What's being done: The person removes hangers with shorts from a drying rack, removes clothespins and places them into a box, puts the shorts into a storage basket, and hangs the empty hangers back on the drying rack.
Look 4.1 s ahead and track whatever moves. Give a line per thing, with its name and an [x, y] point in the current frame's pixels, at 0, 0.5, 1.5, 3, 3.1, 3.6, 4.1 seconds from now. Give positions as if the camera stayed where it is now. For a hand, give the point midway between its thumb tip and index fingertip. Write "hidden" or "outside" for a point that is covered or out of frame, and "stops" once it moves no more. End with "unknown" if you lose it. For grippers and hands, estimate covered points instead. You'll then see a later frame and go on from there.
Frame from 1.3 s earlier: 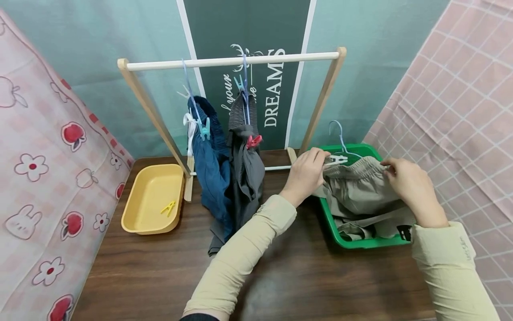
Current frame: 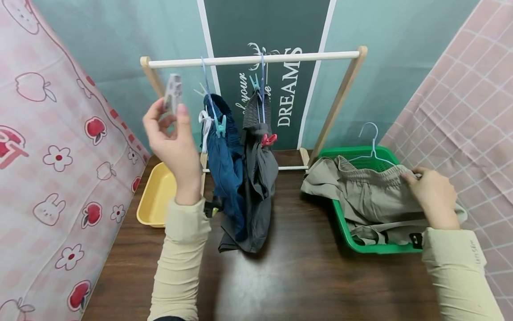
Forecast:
gray clothespin: [172, 94] [160, 155] [171, 203] stops
khaki shorts: [375, 198] [375, 197] [375, 197] [388, 191] [388, 191] [391, 189] [395, 188]
light blue wire hanger: [374, 157] [375, 157] [374, 156] [406, 148] [406, 147] [413, 143] [418, 142]
left hand: [177, 101] [162, 159] [168, 209] [163, 159] [165, 152] [196, 129] [263, 145]
right hand: [417, 171] [418, 172] [417, 171] [461, 166] [462, 167] [466, 167] [472, 166]

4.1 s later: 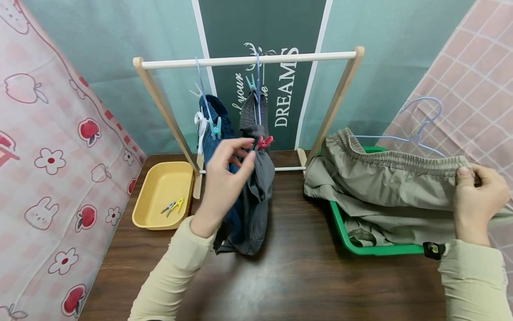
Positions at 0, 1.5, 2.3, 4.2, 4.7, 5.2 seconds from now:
khaki shorts: [393, 189] [384, 198] [383, 198] [375, 201] [365, 211] [364, 211]
light blue wire hanger: [416, 143] [361, 166] [357, 163] [366, 150] [383, 177] [401, 182]
left hand: [258, 147] [331, 177] [324, 177] [334, 171] [344, 179] [345, 175]
right hand: [471, 166] [429, 164] [442, 163] unknown

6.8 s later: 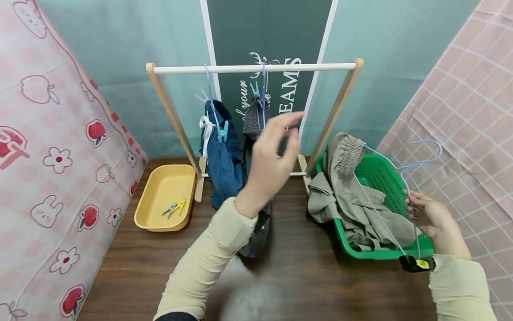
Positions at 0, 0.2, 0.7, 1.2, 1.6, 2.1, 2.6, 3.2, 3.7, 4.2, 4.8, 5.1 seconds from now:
light blue wire hanger: hidden [382, 185] [371, 182] [357, 181] [355, 178] [360, 177] [368, 169] [375, 163] [356, 159] [300, 155] [244, 151] [226, 139]
left hand: [305, 122] [254, 107] [170, 106] stops

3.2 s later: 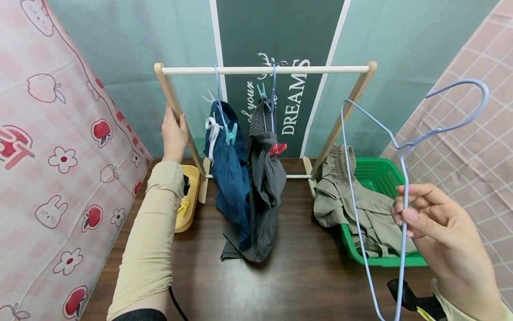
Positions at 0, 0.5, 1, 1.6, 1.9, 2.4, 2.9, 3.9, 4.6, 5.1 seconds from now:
light blue wire hanger: [389, 169] [370, 165] [311, 160] [253, 155] [235, 141] [212, 129] [196, 130] [192, 133] [190, 129] [190, 129]
right hand: [412, 203] [392, 205] [338, 199] [275, 178] [248, 151] [217, 128] [197, 125] [199, 141] [211, 113] [287, 93]

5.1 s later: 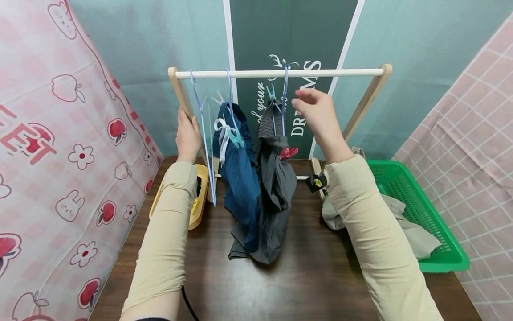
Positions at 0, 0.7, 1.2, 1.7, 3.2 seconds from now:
dark gray shorts: [276, 189] [274, 189] [278, 189] [286, 181] [349, 184]
blue wire hanger: [283, 106] [282, 107] [284, 104] [293, 107] [404, 125]
teal clothespin: [272, 92] [272, 93] [268, 84] [260, 66] [335, 82]
red clothespin: [289, 153] [286, 153] [293, 155] [313, 156] [437, 177]
right hand: [299, 95] [287, 122] [290, 122] [306, 119] [429, 133]

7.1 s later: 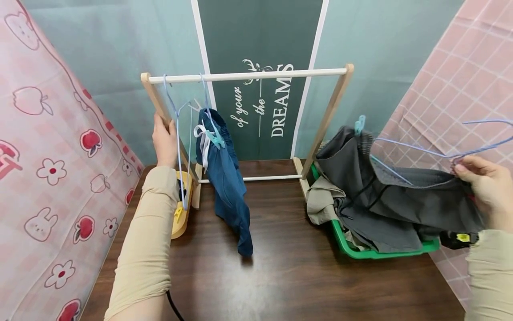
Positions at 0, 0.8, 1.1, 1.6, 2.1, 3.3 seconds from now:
dark gray shorts: [389, 196] [378, 201] [374, 203] stops
blue wire hanger: [437, 158] [406, 161] [396, 162] [377, 168] [371, 172] [373, 171]
teal clothespin: [360, 126] [338, 138] [330, 142] [311, 159] [304, 171] [307, 172]
left hand: [169, 112] [139, 90] [190, 93] [287, 151] [310, 170] [306, 169]

